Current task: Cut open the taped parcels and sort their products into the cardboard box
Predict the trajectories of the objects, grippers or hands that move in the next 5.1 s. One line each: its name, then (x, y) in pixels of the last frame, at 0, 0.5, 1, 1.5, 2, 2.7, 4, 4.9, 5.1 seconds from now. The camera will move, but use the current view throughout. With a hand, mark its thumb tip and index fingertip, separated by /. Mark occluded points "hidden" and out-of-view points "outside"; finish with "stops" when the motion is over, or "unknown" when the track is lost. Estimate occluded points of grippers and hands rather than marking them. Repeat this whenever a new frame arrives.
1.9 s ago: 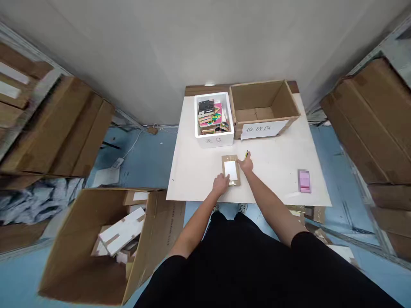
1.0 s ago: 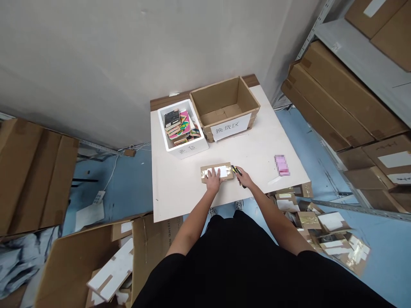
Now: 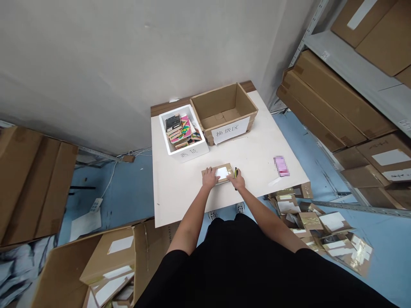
small brown cardboard parcel: (218, 175) (214, 179) (204, 180) (193, 181) (200, 179) (198, 178) (216, 178) stops
yellow and black utility knife: (236, 175) (224, 170) (215, 177) (204, 177) (199, 170) (200, 178) (232, 167) (239, 177) (240, 181)
left hand: (219, 176)/(216, 169) (213, 185)/(210, 178) (200, 187)/(196, 177) (194, 186)/(187, 173) (206, 192)/(195, 173) (202, 190)/(195, 173) (222, 184)/(213, 178) (223, 179)/(215, 173) (223, 180)/(216, 173)
right hand: (228, 176)/(237, 168) (222, 165)/(223, 169) (212, 171)/(214, 177) (201, 172)/(201, 178) (197, 172)/(198, 169) (200, 183)/(201, 177) (225, 177)/(232, 168) (235, 174)/(237, 177) (237, 178)/(239, 180)

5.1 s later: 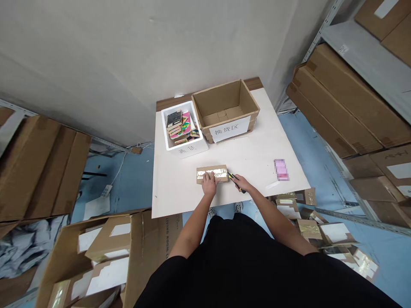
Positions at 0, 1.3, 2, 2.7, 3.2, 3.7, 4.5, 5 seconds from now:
small brown cardboard parcel: (212, 175) (219, 173) (219, 172) (220, 171) (220, 171) (220, 171) (204, 177) (200, 178)
yellow and black utility knife: (235, 181) (234, 167) (243, 177) (242, 178) (250, 184) (248, 176) (252, 178) (252, 178)
left hand: (219, 179)/(212, 172) (216, 189)/(222, 173) (222, 180)/(220, 170) (223, 179)/(219, 170) (223, 178)/(219, 169) (221, 174)/(219, 169) (203, 180)/(195, 177) (191, 179)/(194, 183)
right hand: (232, 178)/(234, 181) (225, 173)/(234, 169) (241, 176)/(242, 174) (236, 170)/(239, 175) (242, 179)/(245, 182) (249, 174)/(250, 171) (207, 170)/(212, 164) (201, 175)/(209, 166)

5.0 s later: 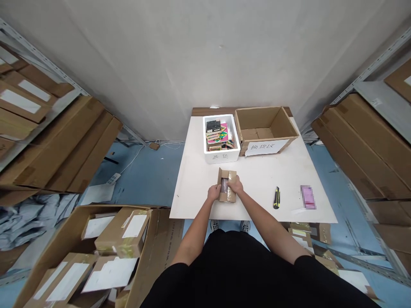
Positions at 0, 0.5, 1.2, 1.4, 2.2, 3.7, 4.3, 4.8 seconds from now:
small brown cardboard parcel: (227, 186) (225, 185) (227, 188) (226, 189) (227, 187) (208, 187) (193, 186) (192, 187)
translucent plastic wrap: (225, 185) (225, 185) (225, 185) (225, 185) (223, 189) hidden (234, 184) (239, 184)
left hand: (220, 185)/(221, 189) (218, 185)/(211, 176) (224, 200)/(223, 201) (223, 205)/(224, 200) (225, 203)/(225, 202) (208, 205)/(207, 205) (191, 199)/(195, 191) (236, 193)/(235, 190)
right hand: (229, 183)/(236, 176) (234, 186)/(234, 177) (238, 187)/(245, 185) (238, 186)/(246, 181) (231, 191)/(226, 185) unknown

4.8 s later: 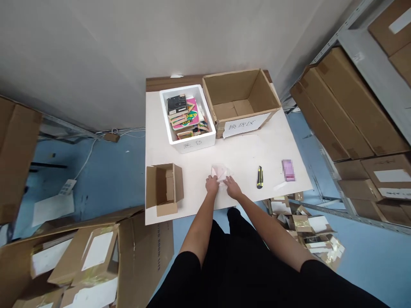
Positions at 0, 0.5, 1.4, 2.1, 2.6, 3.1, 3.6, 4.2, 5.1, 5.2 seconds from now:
translucent plastic wrap: (220, 173) (210, 176) (214, 176) stops
flat pink product packet: (221, 173) (215, 173) (219, 173) (212, 165) (218, 156) (223, 139) (235, 144) (210, 143) (183, 136) hidden
left hand: (218, 182)/(218, 179) (196, 187)/(199, 187) (216, 181)/(215, 178) (209, 168)/(207, 162) (212, 171)/(205, 149) (239, 160)/(230, 143) (232, 159)/(220, 145) (206, 156)/(200, 142) (194, 146)/(192, 139) (204, 158)/(200, 151)
right hand: (230, 189)/(224, 180) (214, 182)/(219, 175) (226, 189)/(222, 178) (228, 171)/(227, 161) (235, 167)/(228, 148) (234, 165)/(225, 152) (250, 160)/(245, 145) (221, 151)/(219, 138) (214, 142)/(216, 133) (219, 154)/(220, 145)

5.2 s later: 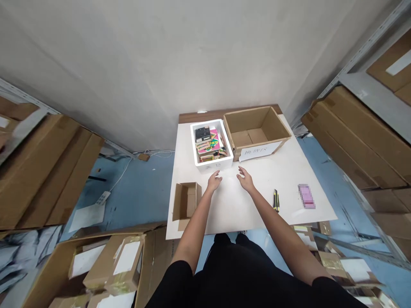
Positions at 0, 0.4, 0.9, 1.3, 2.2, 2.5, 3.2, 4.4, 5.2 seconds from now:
small brown cardboard parcel: (187, 203) (187, 203) (187, 203) (189, 202) (218, 199) (267, 201) outside hidden hidden
translucent plastic wrap: (228, 197) (229, 194) (228, 202) (213, 187) (221, 189) (256, 192) (403, 286) hidden hidden
left hand: (223, 178)/(220, 171) (224, 194)/(218, 186) (235, 212)/(238, 208) (190, 223)/(188, 211) (210, 219)/(214, 217) (257, 223)/(260, 223) outside outside (127, 282)/(129, 270)
right hand: (237, 175)/(237, 167) (245, 201)/(245, 193) (233, 202)/(233, 199) (199, 198)/(197, 194) (220, 222)/(216, 206) (267, 227)/(271, 211) outside (163, 303)/(146, 294) (148, 277)/(142, 262)

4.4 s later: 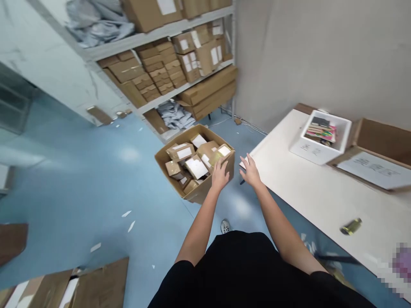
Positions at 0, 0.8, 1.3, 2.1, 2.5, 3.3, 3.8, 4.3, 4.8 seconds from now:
yellow and black utility knife: (351, 227) (351, 227) (351, 227) (351, 227) (351, 227) (346, 218) (316, 170) (313, 175) (315, 196)
yellow-taped parcel with white label: (223, 152) (221, 150) (205, 147) (295, 158) (309, 177) (305, 178) (308, 180) stops
left hand: (228, 173)/(228, 162) (215, 156)/(217, 153) (208, 163)/(205, 156) (282, 171)/(286, 165) (296, 188)/(300, 182) (295, 182)/(304, 169) (297, 185)/(306, 170) stops
right hand: (241, 170)/(241, 157) (222, 164)/(223, 156) (213, 157)/(209, 154) (293, 175)/(294, 169) (305, 192)/(316, 182) (345, 214)/(347, 213) (315, 173)/(316, 168) (313, 177)/(313, 173) (312, 196)/(310, 192)

